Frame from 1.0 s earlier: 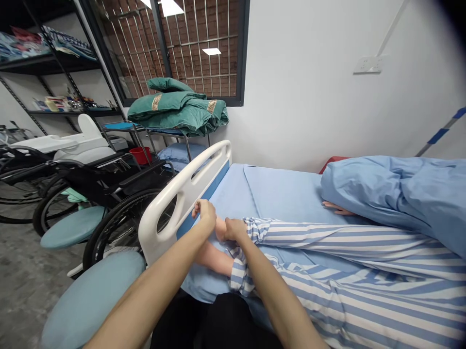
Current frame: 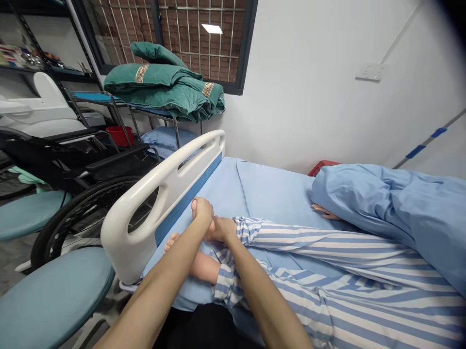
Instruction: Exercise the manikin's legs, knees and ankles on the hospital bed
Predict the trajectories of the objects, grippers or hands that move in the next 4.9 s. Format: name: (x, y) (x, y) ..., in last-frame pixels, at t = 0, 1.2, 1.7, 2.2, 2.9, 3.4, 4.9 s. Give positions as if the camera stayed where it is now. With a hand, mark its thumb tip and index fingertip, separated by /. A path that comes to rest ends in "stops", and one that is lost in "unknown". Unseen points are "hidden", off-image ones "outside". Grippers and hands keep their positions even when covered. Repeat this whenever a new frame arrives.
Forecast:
left hand: (212, 216)/(208, 218) (201, 219)/(198, 204) (202, 209)/(195, 210) (205, 212)/(201, 214) (207, 215)/(202, 217) (200, 212)/(195, 212) (202, 212)/(199, 213)

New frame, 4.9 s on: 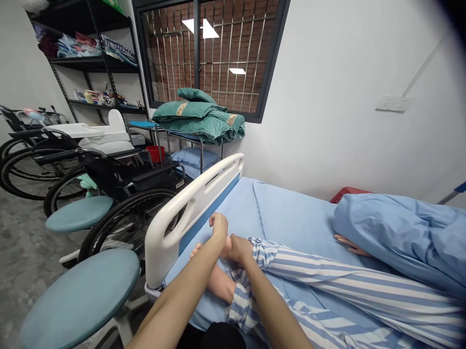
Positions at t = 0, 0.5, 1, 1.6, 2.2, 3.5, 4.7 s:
left hand: (221, 228)/(218, 228) (230, 235)/(224, 236) (229, 234)/(225, 236) (225, 230)/(217, 231) (218, 230)/(217, 229) (210, 246)/(209, 249) (209, 245)/(206, 249)
right hand: (225, 257)/(232, 242) (225, 256)/(231, 242) (225, 258)/(231, 241) (226, 260)/(231, 243) (226, 260)/(231, 244) (224, 258)/(231, 244) (211, 296)/(214, 260)

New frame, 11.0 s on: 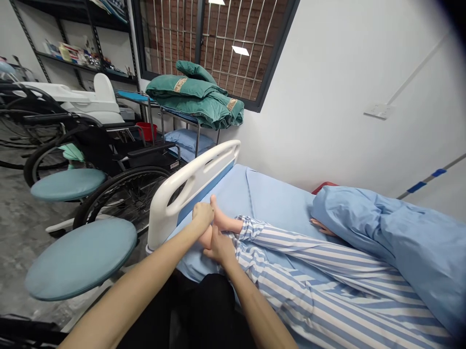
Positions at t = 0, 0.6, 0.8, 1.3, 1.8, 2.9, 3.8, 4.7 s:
left hand: (210, 213)/(209, 216) (210, 223)/(209, 223) (210, 219)/(209, 221) (203, 212)/(206, 216) unknown

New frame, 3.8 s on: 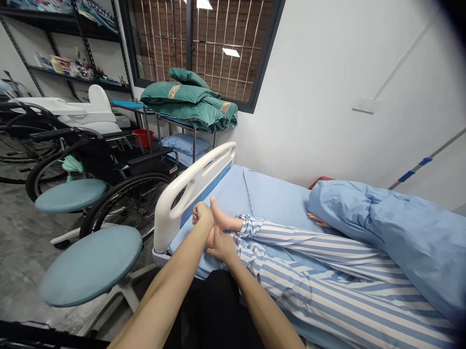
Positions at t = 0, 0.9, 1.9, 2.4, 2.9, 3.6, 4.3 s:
left hand: (214, 219)/(211, 222) (203, 221)/(207, 210) (206, 224)/(203, 225) (211, 222)/(208, 223) (211, 222)/(210, 223) (207, 220)/(207, 220) (205, 214)/(204, 217)

